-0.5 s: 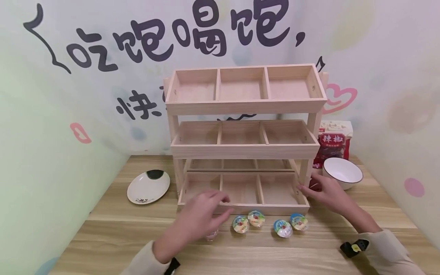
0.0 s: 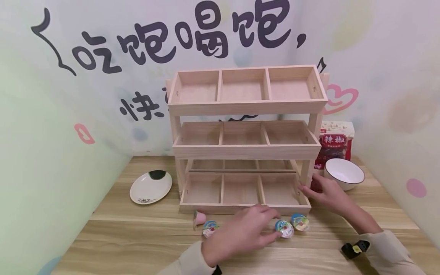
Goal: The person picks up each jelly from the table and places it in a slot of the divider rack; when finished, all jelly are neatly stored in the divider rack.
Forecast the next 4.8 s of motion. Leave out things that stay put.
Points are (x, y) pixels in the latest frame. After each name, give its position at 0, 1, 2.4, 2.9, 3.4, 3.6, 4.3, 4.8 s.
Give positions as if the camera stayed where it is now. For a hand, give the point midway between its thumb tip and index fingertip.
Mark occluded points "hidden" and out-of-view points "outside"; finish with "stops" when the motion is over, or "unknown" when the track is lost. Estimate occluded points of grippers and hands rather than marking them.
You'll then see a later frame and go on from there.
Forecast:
white jelly cup: (285, 228) (287, 231) (274, 193) stops
left hand: (280, 226) (291, 229) (273, 196) (274, 196) (277, 197) (289, 204) (301, 236) (301, 235)

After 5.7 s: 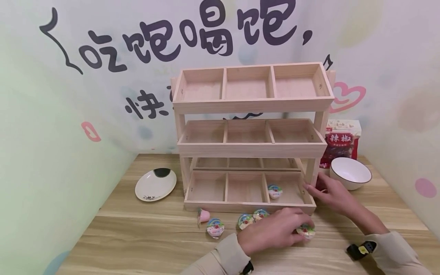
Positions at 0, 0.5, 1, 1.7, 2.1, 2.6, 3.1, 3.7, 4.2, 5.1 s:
yellow jelly cup: (306, 231) (304, 226) (299, 202) (292, 190) stops
left hand: (310, 235) (310, 230) (303, 204) (295, 191) (294, 191) (294, 191) (294, 193) (294, 193) (282, 196) (267, 226)

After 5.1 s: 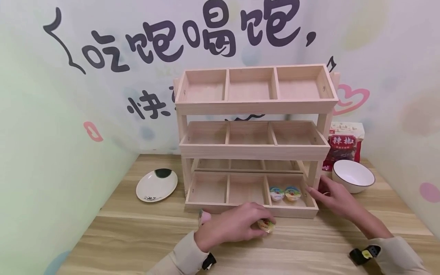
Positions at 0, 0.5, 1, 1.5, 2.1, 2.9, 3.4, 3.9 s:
yellow jelly cup: (266, 224) (268, 226) (270, 229) (267, 213) (260, 188) (258, 193) stops
left hand: (269, 228) (272, 230) (274, 230) (273, 215) (265, 190) stops

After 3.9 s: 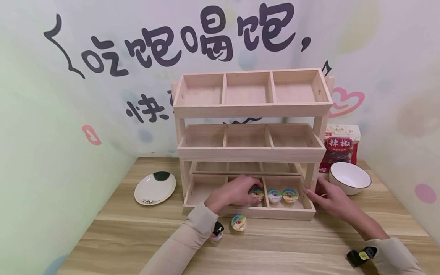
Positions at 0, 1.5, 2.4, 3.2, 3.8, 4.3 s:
yellow jelly cup: (239, 223) (241, 224) (241, 228) (242, 193) stops
left hand: (260, 194) (247, 226) (247, 230) (248, 194) stops

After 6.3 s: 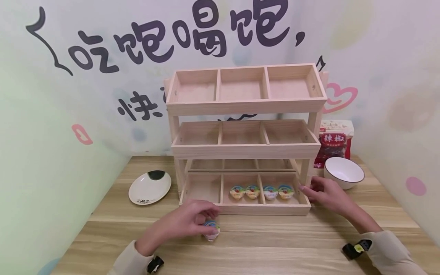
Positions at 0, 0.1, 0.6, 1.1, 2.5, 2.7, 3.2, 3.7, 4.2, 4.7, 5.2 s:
pink jelly cup: (212, 230) (211, 229) (211, 228) (212, 217) (213, 193) stops
left hand: (218, 222) (218, 226) (216, 232) (219, 218) (217, 192) (217, 193) (216, 193) (216, 193) (216, 192) (214, 189) (200, 204)

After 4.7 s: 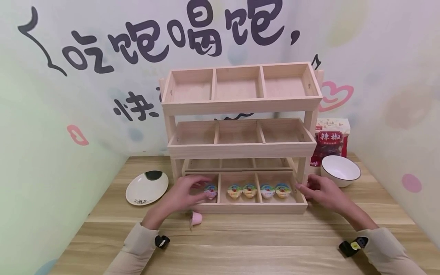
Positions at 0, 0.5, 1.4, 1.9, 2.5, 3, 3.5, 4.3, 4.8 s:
pink jelly cup: (196, 218) (196, 218) (196, 221) (200, 224) (201, 227) (206, 227) (206, 198) (202, 183) (198, 187)
left hand: (211, 189) (196, 204) (196, 222) (200, 226) (207, 226) (210, 226) (210, 197) (207, 181) (204, 184)

